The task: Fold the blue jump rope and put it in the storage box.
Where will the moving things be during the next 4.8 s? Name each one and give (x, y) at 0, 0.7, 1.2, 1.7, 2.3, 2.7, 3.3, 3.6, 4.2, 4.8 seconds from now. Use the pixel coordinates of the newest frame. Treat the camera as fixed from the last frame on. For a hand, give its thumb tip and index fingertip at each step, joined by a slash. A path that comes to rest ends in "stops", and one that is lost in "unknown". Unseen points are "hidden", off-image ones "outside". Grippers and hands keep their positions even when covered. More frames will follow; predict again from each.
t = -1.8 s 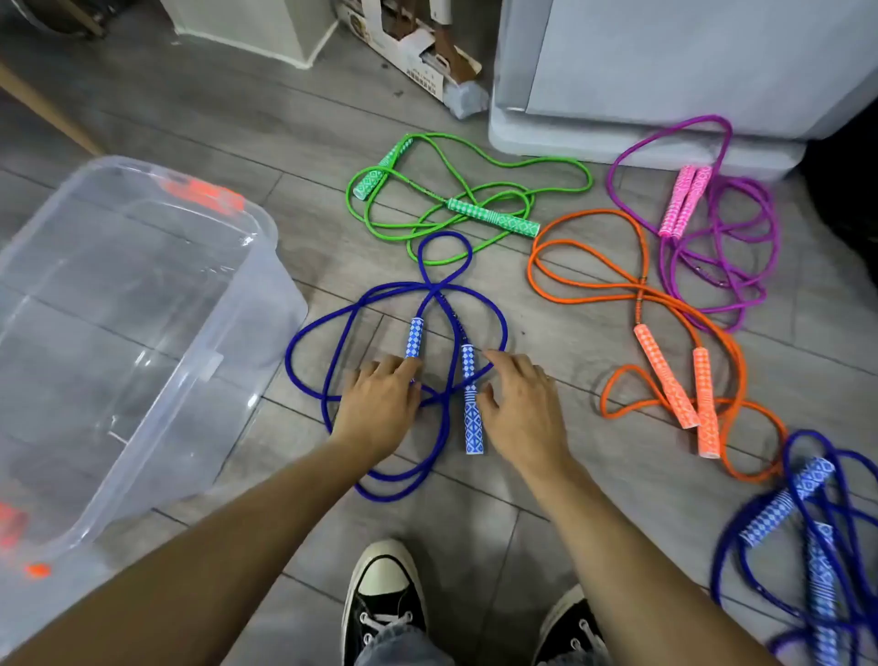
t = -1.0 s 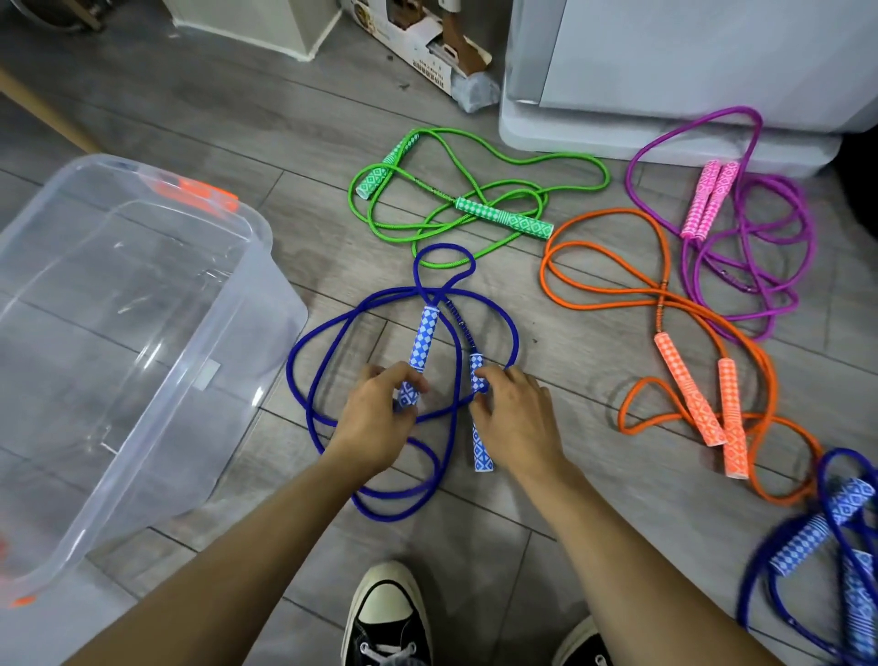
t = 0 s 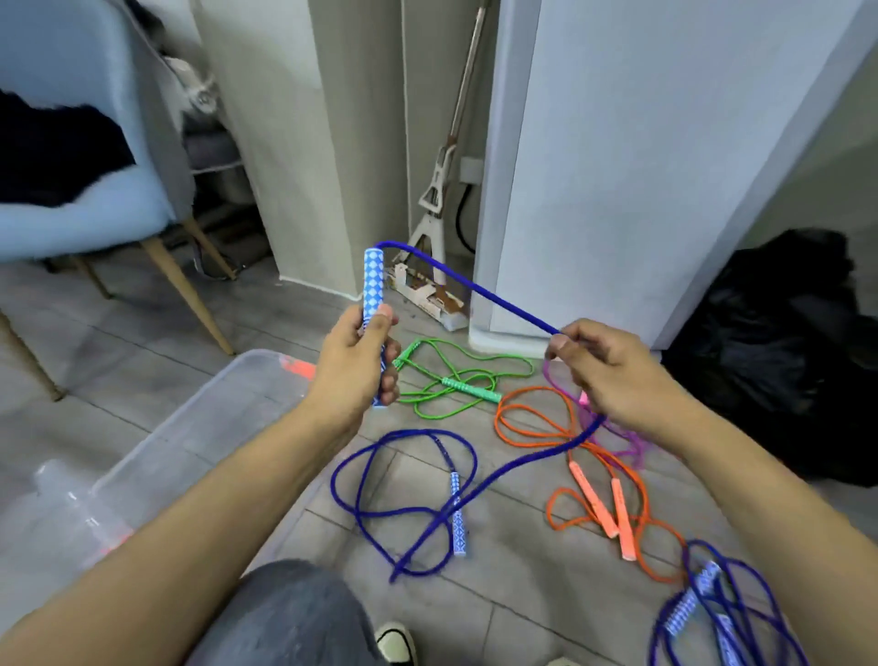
blue jump rope with patterned handles: (432, 439) (466, 459) (491, 464) (441, 450) (516, 431) (479, 409) (515, 407) (515, 415) (508, 391) (475, 382)
left hand: (384, 308)/(395, 326) (479, 380)/(487, 380) (515, 363)/(535, 393) (424, 293)/(437, 306) (533, 350)/(557, 354) (442, 305)/(460, 310) (521, 348)/(537, 358) (537, 363)/(544, 393) (522, 350)/(535, 362) (476, 321)/(502, 338)
right hand: (555, 339)/(550, 361) (674, 310)/(632, 327) (666, 324)/(665, 342) (656, 364)/(635, 398) (555, 350)/(533, 362) (561, 414)/(567, 466) (555, 369)/(553, 398) (556, 371)/(576, 405) (611, 338)/(596, 367) (546, 396)/(558, 438)

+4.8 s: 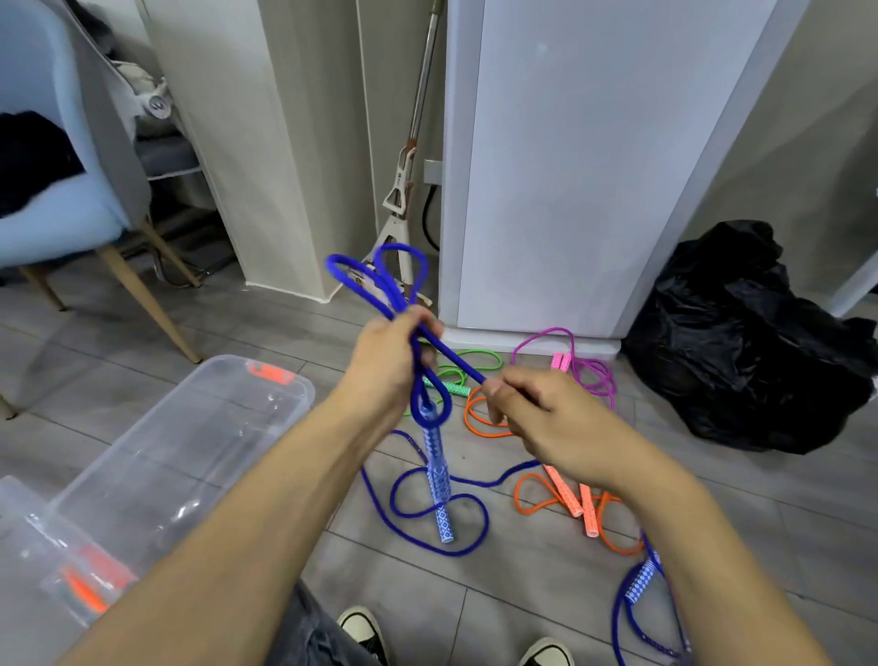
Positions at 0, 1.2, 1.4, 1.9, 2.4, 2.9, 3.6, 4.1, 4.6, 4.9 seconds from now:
blue jump rope with patterned handles: (423, 371) (462, 383) (397, 351) (461, 377) (385, 339) (428, 346) (387, 327) (456, 364) (392, 331) (322, 320)
left hand: (422, 314)/(444, 328) (488, 356)/(485, 375) (414, 301)/(423, 311) (483, 328)/(489, 364) (384, 292)/(394, 310) (452, 320)/(460, 347) (404, 295)/(415, 320) (478, 330)/(485, 365) (401, 299)/(414, 318) (349, 282)/(352, 294)
right hand: (485, 380)/(496, 417) (511, 345)/(521, 383) (568, 370)/(576, 409) (494, 344)/(502, 378) (510, 393)/(523, 436) (521, 350)/(516, 383) (583, 377)/(592, 418) (506, 338)/(504, 375) (494, 387)/(507, 431) (562, 379)/(570, 417)

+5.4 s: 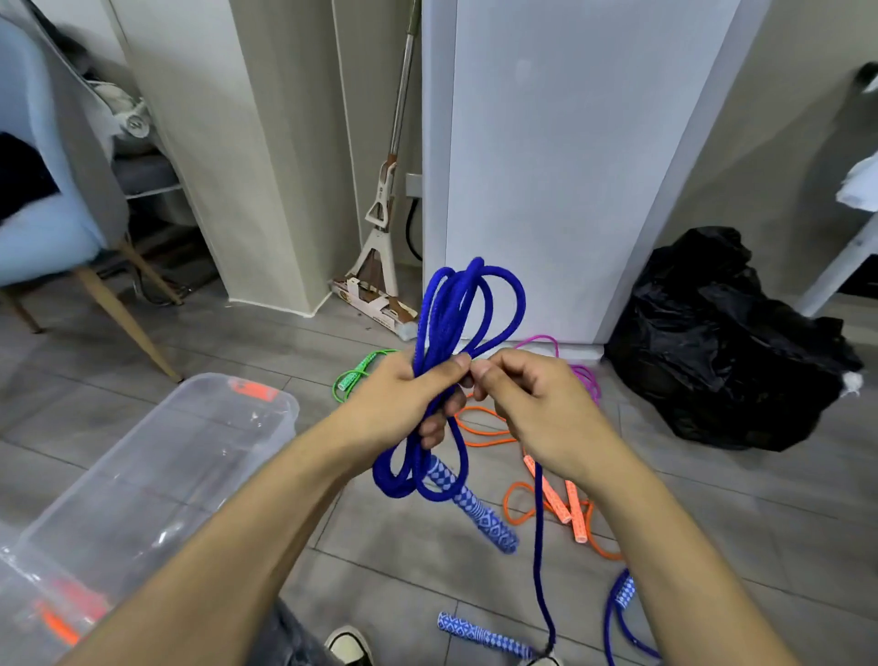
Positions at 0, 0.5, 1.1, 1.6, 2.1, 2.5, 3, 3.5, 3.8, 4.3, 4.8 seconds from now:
blue jump rope with patterned handles: (436, 382) (332, 337) (429, 383) (294, 350) (377, 362) (528, 427) (392, 358) (541, 435) (420, 379) (417, 379) (381, 373)
left hand: (467, 355)/(469, 390) (359, 296)/(365, 326) (463, 347)/(457, 384) (308, 291)/(303, 313) (388, 378)/(387, 378) (482, 441)/(500, 446) (375, 369)/(378, 356) (501, 446)/(505, 436) (454, 377)/(426, 408) (412, 376)/(411, 394) (379, 347)/(406, 365)
right hand: (474, 363)/(479, 398) (584, 331)/(577, 368) (446, 396)/(451, 431) (546, 404)/(558, 446) (637, 253)/(620, 279) (528, 251)/(528, 268) (473, 459)/(495, 466) (504, 330)/(515, 356) (489, 387)/(488, 414) (432, 424)/(454, 442) (504, 388)/(502, 409)

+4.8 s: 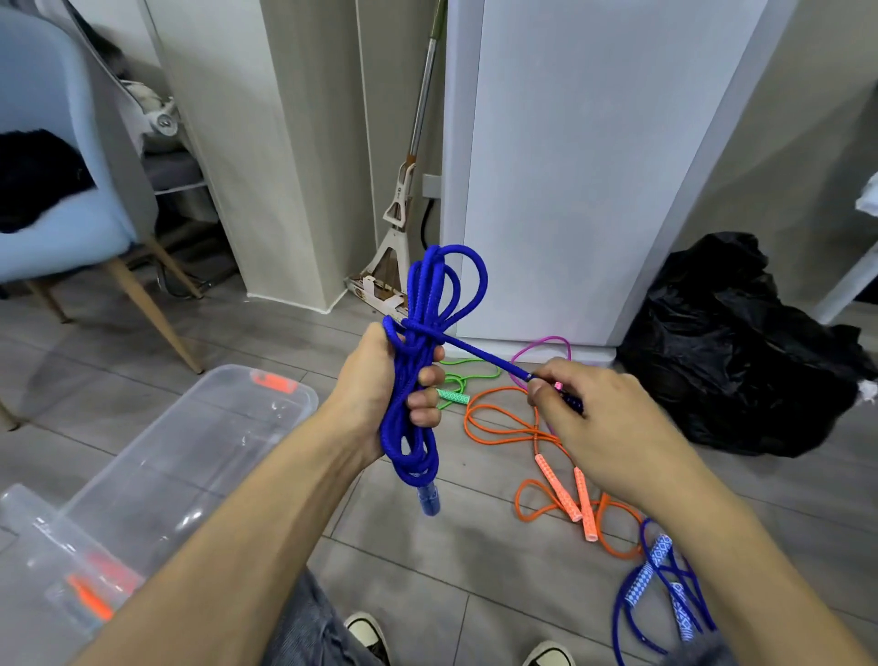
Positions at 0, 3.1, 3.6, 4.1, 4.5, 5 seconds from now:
blue jump rope with patterned handles: (414, 364) (454, 326) (459, 328) (458, 327) (421, 320) (393, 331)
left hand: (411, 339)/(437, 358) (433, 298)/(471, 320) (442, 303)/(478, 323) (439, 291)/(474, 305) (402, 280)/(436, 308) (375, 296)/(394, 306)

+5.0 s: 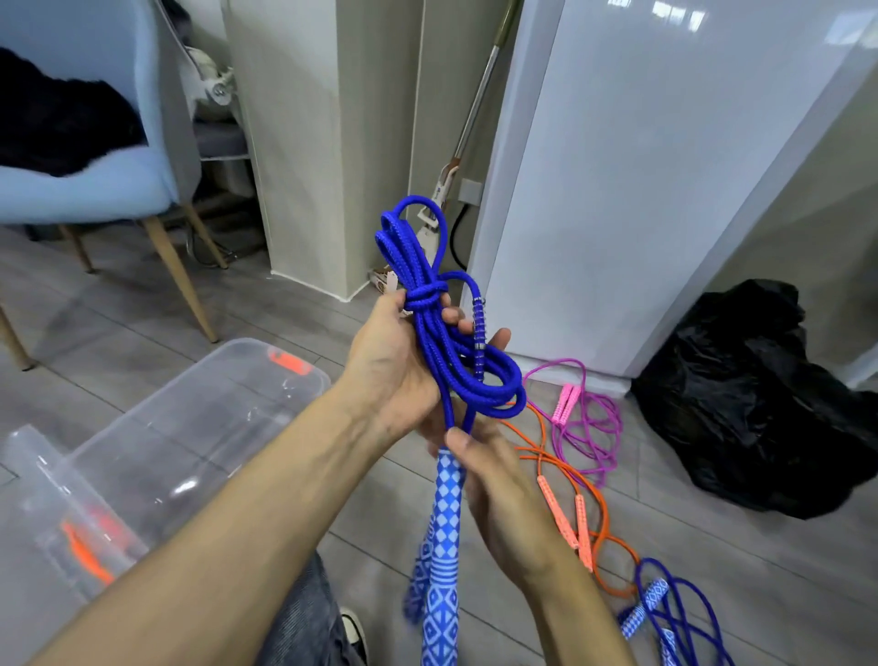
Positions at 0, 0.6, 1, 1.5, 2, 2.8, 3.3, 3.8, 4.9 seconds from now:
blue jump rope with patterned handles: (442, 330) (460, 363) (547, 438) (551, 439) (496, 413) (391, 386) (348, 421) (273, 410) (227, 376)
left hand: (426, 291)/(446, 305) (428, 330)/(451, 339) (469, 405)/(461, 394) (559, 429)/(555, 414) (518, 411)/(509, 388) (391, 343)/(379, 343) (375, 406)/(370, 404) (310, 406)/(322, 396) (274, 407)/(261, 392)
right hand: (445, 435)/(420, 411) (477, 458)/(468, 446) (544, 401)/(532, 420) (608, 370)/(599, 416) (605, 370)/(611, 403) (536, 485)/(535, 497) (538, 484)/(530, 485) (398, 395)/(394, 393) (255, 386)/(241, 402)

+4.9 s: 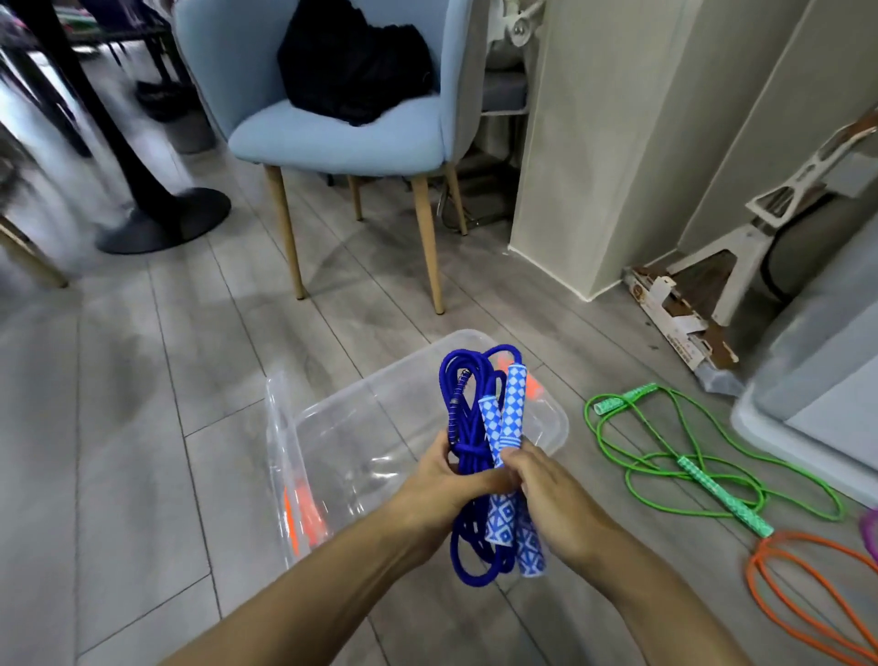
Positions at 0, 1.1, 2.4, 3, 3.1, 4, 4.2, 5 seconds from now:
blue jump rope with patterned handles: (483, 460) (427, 485) (437, 499) (464, 538) (464, 538) (454, 495) (442, 496) (392, 490)
left hand: (517, 489)/(497, 444) (419, 536)/(416, 480) (431, 484)/(433, 475) (561, 479)/(574, 451) (598, 499)/(613, 472) (444, 494)/(453, 465) (416, 524)/(451, 504) (400, 507)/(388, 466)
right hand: (498, 447)/(472, 455) (504, 500)/(496, 471) (514, 514)/(507, 461) (617, 522)/(616, 459) (658, 544)/(655, 478) (547, 471)/(533, 431) (525, 463)/(512, 426) (501, 452)/(489, 416)

